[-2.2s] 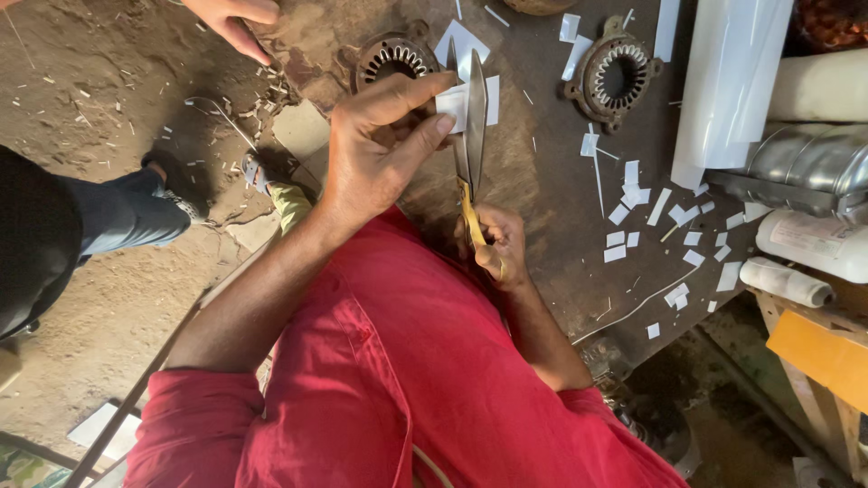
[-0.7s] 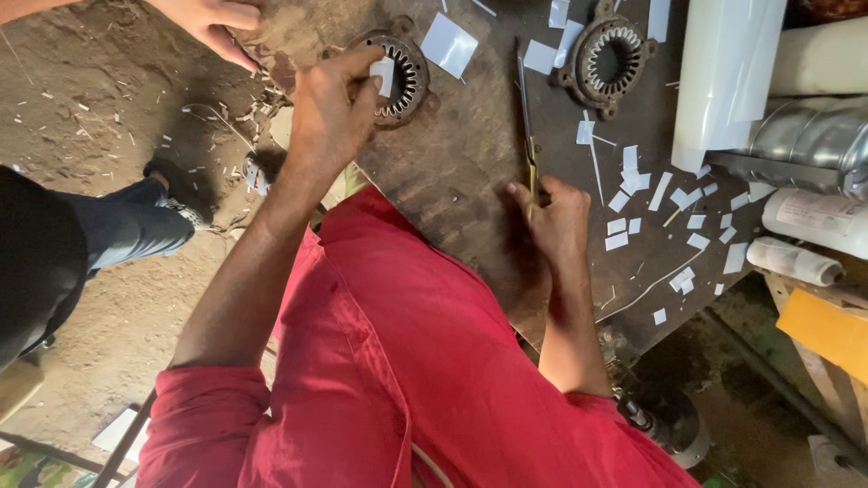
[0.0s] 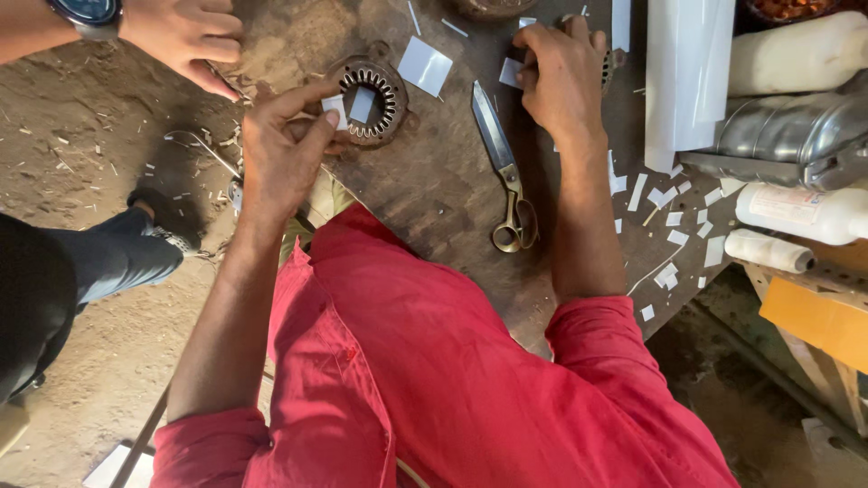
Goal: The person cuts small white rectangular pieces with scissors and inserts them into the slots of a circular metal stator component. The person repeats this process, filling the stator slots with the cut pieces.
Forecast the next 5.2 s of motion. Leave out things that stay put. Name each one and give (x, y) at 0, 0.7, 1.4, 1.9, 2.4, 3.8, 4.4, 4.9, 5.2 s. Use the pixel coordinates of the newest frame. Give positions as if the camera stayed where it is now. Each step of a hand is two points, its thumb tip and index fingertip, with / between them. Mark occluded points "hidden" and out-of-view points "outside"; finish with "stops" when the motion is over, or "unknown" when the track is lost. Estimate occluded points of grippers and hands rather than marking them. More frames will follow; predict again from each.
brass-handled scissors: (507, 172) (507, 172) (507, 172) (507, 172) (502, 170) (435, 174) (434, 153) (486, 136) (491, 124)
creased white template piece: (335, 111) (353, 134) (409, 125) (414, 131) (402, 126) (402, 95) (369, 82) (326, 87) (328, 68)
small white rectangular piece: (513, 73) (460, 58) (431, 112) (426, 126) (421, 115) (420, 87) (375, 99) (350, 106) (350, 106)
left hand: (333, 115)/(334, 81) (354, 137)/(358, 113) (407, 131)/(414, 106) (409, 136)/(405, 102) (401, 137)/(393, 96) (403, 110)/(395, 73) (367, 92)/(362, 54) (321, 84)/(326, 62) (328, 10)/(322, 18)
right hand: (530, 71)/(520, 44) (450, 72)/(465, 66) (442, 111)/(441, 81) (488, 146)/(496, 116) (510, 227)/(523, 197) (428, 241)/(436, 232) (429, 197)/(444, 207) (472, 172)/(498, 175) (483, 180)/(501, 165)

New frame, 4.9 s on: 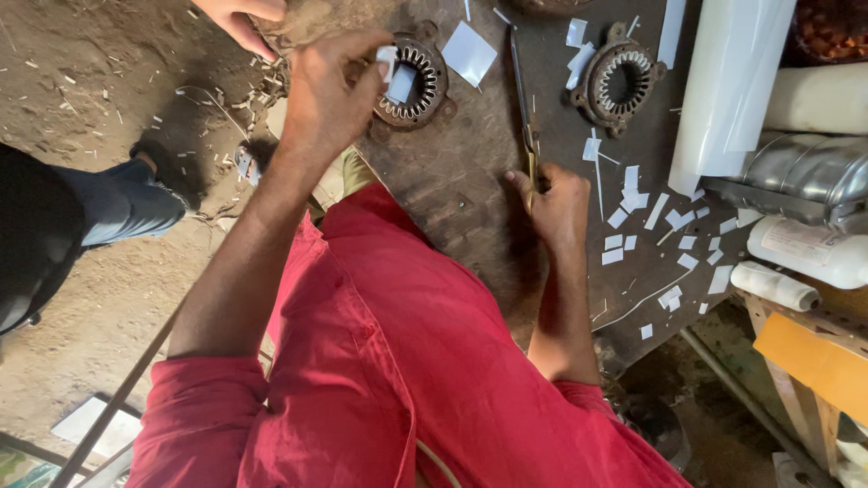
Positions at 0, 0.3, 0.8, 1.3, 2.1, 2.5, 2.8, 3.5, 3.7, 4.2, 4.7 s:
brass-handled scissors: (528, 138) (536, 128) (535, 117) stops
round metal stator with white slot liners: (404, 83) (404, 83) (423, 73) (398, 18) outside outside (437, 62) (456, 68) (452, 59) (449, 35) (432, 44)
creased white template piece: (387, 60) (390, 38) (396, 3) outside stops
small white rectangular piece: (401, 84) (401, 84) hidden hidden (502, 135) (495, 144) (487, 152) (427, 119) (422, 127) (435, 114) (425, 102)
left hand: (382, 56)/(391, 34) outside (439, 121)/(441, 22) (425, 65)/outside outside outside (381, 77)/(374, 27) (409, 110)/(397, 61) (407, 106)/(397, 56) (406, 100)/(398, 59) (402, 112)/(388, 71)
right hand: (508, 172)/(533, 179) (518, 182)/(539, 170) (484, 151)/(503, 130) (419, 120)/(401, 97) (502, 147)/(517, 117) (498, 152)/(501, 138) (494, 157)/(500, 148) (429, 129)/(436, 132) (429, 134)/(437, 135) (434, 135)/(442, 120) (431, 120)/(448, 94)

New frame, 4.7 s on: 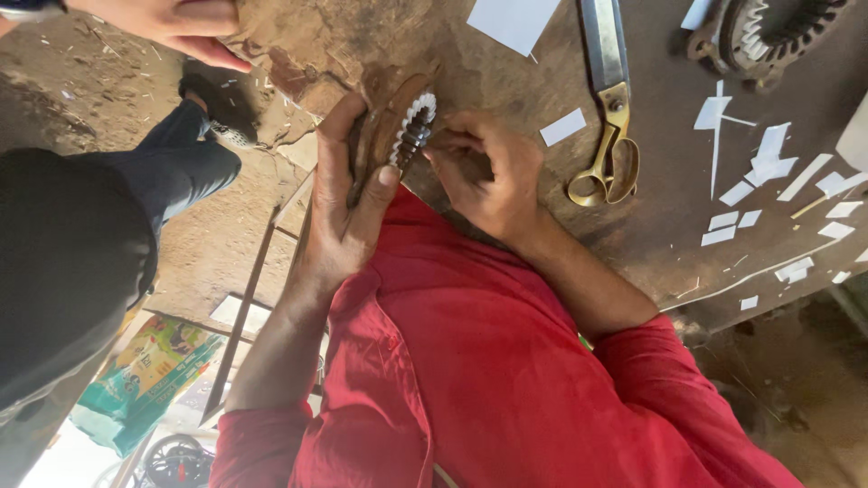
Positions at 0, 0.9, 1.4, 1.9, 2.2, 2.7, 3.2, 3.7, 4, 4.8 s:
round metal stator with white slot liners: (400, 130) (419, 133) (414, 127) (430, 132) (418, 125) (401, 129) (413, 130) (461, 130) (465, 126) (440, 159)
left hand: (389, 168)/(358, 109) (412, 174)/(388, 121) (406, 169)/(379, 109) (426, 218)/(315, 121) (409, 192)/(318, 101) (401, 188)/(360, 124) (421, 228)/(367, 145) (391, 166)/(411, 152) (374, 163)/(395, 141) (388, 182)/(403, 174)
right hand: (436, 147)/(455, 118) (440, 155)/(472, 115) (436, 169)/(466, 127) (442, 186)/(467, 132) (422, 164)/(446, 123) (420, 155)/(430, 131) (407, 220)/(435, 143) (459, 194)/(465, 141) (469, 182)/(474, 132) (494, 207)/(526, 159)

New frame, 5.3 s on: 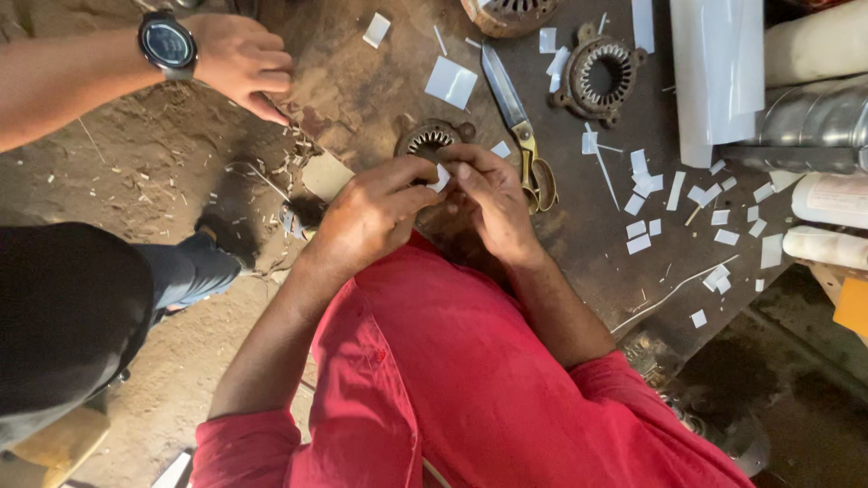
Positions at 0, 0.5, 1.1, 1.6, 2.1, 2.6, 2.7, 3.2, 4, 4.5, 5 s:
brass-handled scissors: (522, 134) (522, 134) (522, 134) (522, 134) (522, 134) (522, 134) (522, 134) (522, 134) (531, 141) (486, 255) (480, 251)
small white rectangular piece: (439, 178) hidden hidden (410, 274) (406, 264) (402, 230) (402, 224) (401, 201) (399, 170) (374, 165) (377, 183)
left hand: (413, 202)/(434, 192) (406, 219)/(406, 200) (398, 285)/(394, 259) (398, 297)/(390, 273) (403, 269)/(391, 263) (404, 241)/(390, 236) (389, 229)/(379, 224) (404, 231)/(395, 228) (388, 172)/(398, 150) (368, 165)/(371, 143) (372, 194)/(373, 164)
right hand: (460, 170)/(445, 156) (424, 205)/(425, 196) (422, 260)/(426, 251) (415, 271)/(427, 266) (416, 256)/(419, 251) (420, 230)/(418, 223) (422, 223)/(424, 217) (416, 240)/(423, 230) (533, 192)/(548, 174) (558, 274)/(505, 282) (549, 276)/(498, 283)

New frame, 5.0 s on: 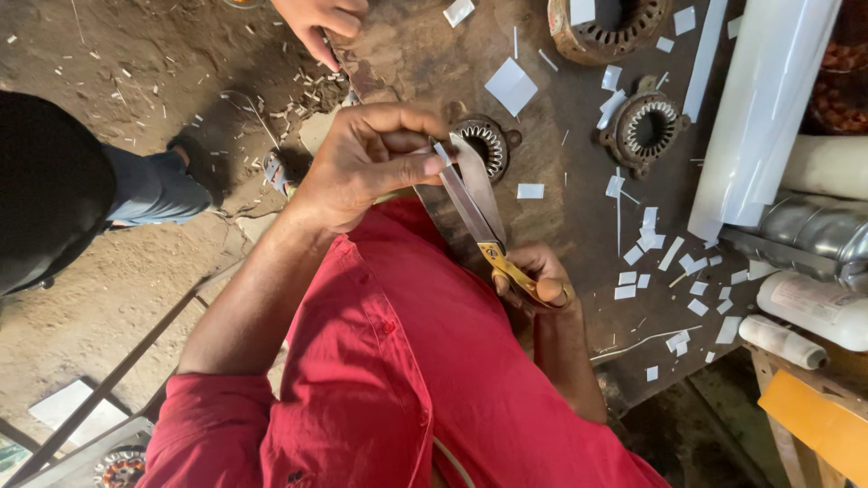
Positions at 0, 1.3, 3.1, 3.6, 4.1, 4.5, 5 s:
brass-handled scissors: (492, 252) (481, 250) (565, 194) stops
round metal stator with white slot liners: (477, 149) (477, 149) (477, 149) (477, 149) (477, 149) (467, 150) (451, 117)
small white rectangular piece: (442, 155) hidden hidden hidden hidden (543, 159) (540, 148)
left hand: (435, 164)/(444, 135) (444, 163)/(454, 139) (431, 208)/(439, 206) (436, 209)/(441, 207) (446, 196)/(451, 184) (475, 220)/(488, 178) (469, 132)/(469, 88)
right hand: (561, 291)/(502, 287) (502, 303)/(497, 289) unknown

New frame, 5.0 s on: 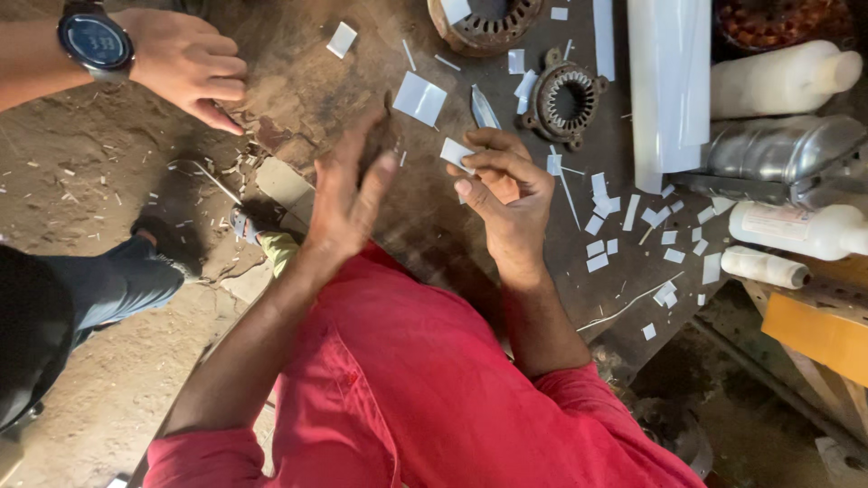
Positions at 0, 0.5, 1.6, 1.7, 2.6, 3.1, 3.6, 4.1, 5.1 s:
round metal stator with white slot liners: (366, 146) (352, 152) (358, 153) (357, 153) (360, 146) (371, 143) (382, 168) (361, 159) (384, 180)
small white rectangular piece: (458, 155) (379, 180) (383, 182) (385, 183) (372, 180) hidden hidden hidden hidden
small white rectangular piece: (475, 187) (475, 187) (475, 187) (475, 187) (475, 187) (475, 187) (475, 187) (475, 187) (452, 211)
left hand: (387, 157)/(380, 109) (326, 155)/(336, 121) (341, 173)/(338, 143) (339, 173)/(336, 143) (340, 169)/(341, 148) (391, 201)/(373, 146) (368, 183)/(358, 148) (379, 182)/(342, 135) (373, 209)/(362, 220)
right hand: (459, 181)/(465, 163) (388, 189)/(392, 179) (383, 197)/(390, 186) (392, 195)/(393, 183) (384, 185)/(389, 168) (387, 160)/(400, 114) (408, 190)/(429, 155) (431, 169)/(446, 131) (464, 214)/(463, 203)

